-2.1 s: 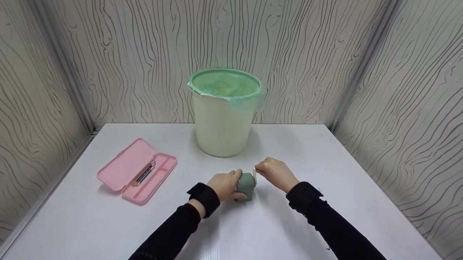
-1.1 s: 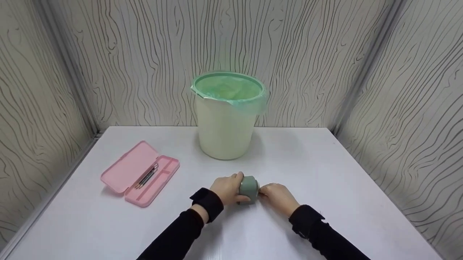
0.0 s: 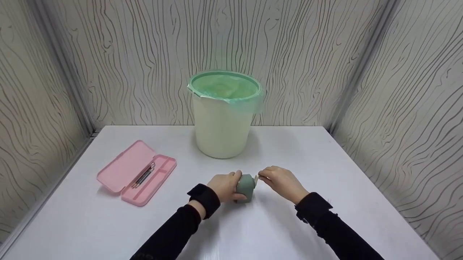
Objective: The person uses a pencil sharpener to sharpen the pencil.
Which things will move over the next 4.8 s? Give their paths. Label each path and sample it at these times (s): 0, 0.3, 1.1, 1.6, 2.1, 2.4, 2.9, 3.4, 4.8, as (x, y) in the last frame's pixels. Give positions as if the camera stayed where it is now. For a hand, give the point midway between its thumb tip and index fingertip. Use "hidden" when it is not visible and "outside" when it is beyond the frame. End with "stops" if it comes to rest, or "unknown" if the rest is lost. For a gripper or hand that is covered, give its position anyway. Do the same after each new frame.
right hand: (265, 184) (261, 181) (264, 201) (267, 197) (262, 179) (260, 184) (263, 199) (267, 200) (263, 194)

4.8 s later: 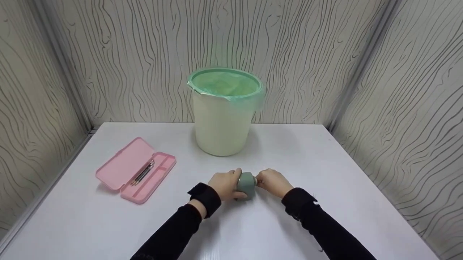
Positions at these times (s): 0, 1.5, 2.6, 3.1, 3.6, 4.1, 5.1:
left hand: (249, 192) (252, 188) (233, 186) (233, 187) (233, 186) (231, 186) (229, 185)
right hand: (263, 192) (256, 186) stops

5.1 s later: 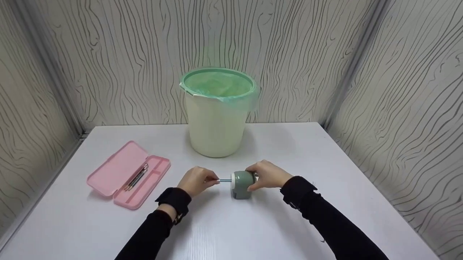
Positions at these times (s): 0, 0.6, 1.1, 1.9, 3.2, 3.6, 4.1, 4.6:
blue-gray pencil: (226, 181) (226, 180) (225, 181) (207, 176) (227, 163) (228, 163) (225, 163) (216, 174)
left hand: (225, 187) (223, 189) (222, 189) (204, 188) (227, 178) (229, 178) (227, 180) (221, 181)
right hand: (252, 190) (252, 191) (252, 191) (252, 191) (234, 172) (231, 174) (228, 176) (228, 182)

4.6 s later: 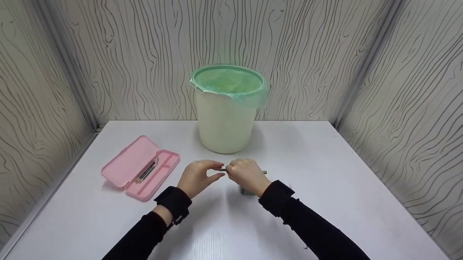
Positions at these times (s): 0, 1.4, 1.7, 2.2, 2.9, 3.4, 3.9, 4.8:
blue-gray pencil: (224, 170) (201, 173) (191, 171) (170, 165) (150, 171) (149, 172) stops
left hand: (229, 176) (197, 183) (169, 187) (152, 192) (152, 196) stops
right hand: (236, 178) (219, 177) (210, 172) (188, 165) (172, 168) (168, 169) (164, 170) (161, 170)

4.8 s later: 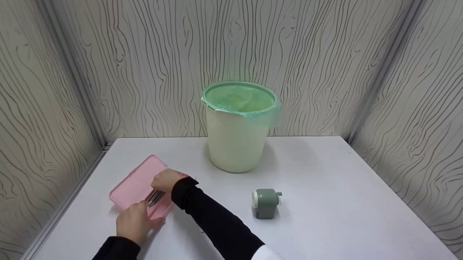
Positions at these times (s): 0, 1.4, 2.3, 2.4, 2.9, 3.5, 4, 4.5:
left hand: (161, 223) (164, 225) (165, 224) (164, 222) (194, 211) (232, 214) (241, 215) (246, 213)
right hand: (170, 191) (169, 190) (184, 188) (187, 189) (214, 198) (254, 201) (268, 206) (268, 206)

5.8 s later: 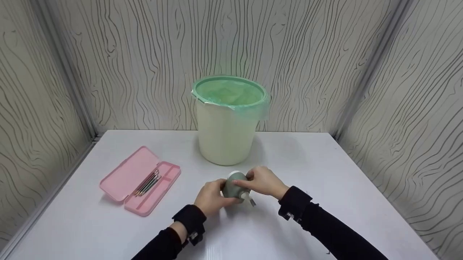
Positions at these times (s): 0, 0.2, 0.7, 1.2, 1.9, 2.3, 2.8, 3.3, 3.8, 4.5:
green hand-crank pencil sharpener: (236, 188) (235, 190) (236, 197) (238, 202) (231, 203) stops
left hand: (242, 198) (240, 201) (238, 206) (237, 210) (237, 206) (237, 210) stops
right hand: (246, 193) (247, 185) (244, 197) (245, 204) (243, 207) (242, 209) (243, 214) (242, 217) stops

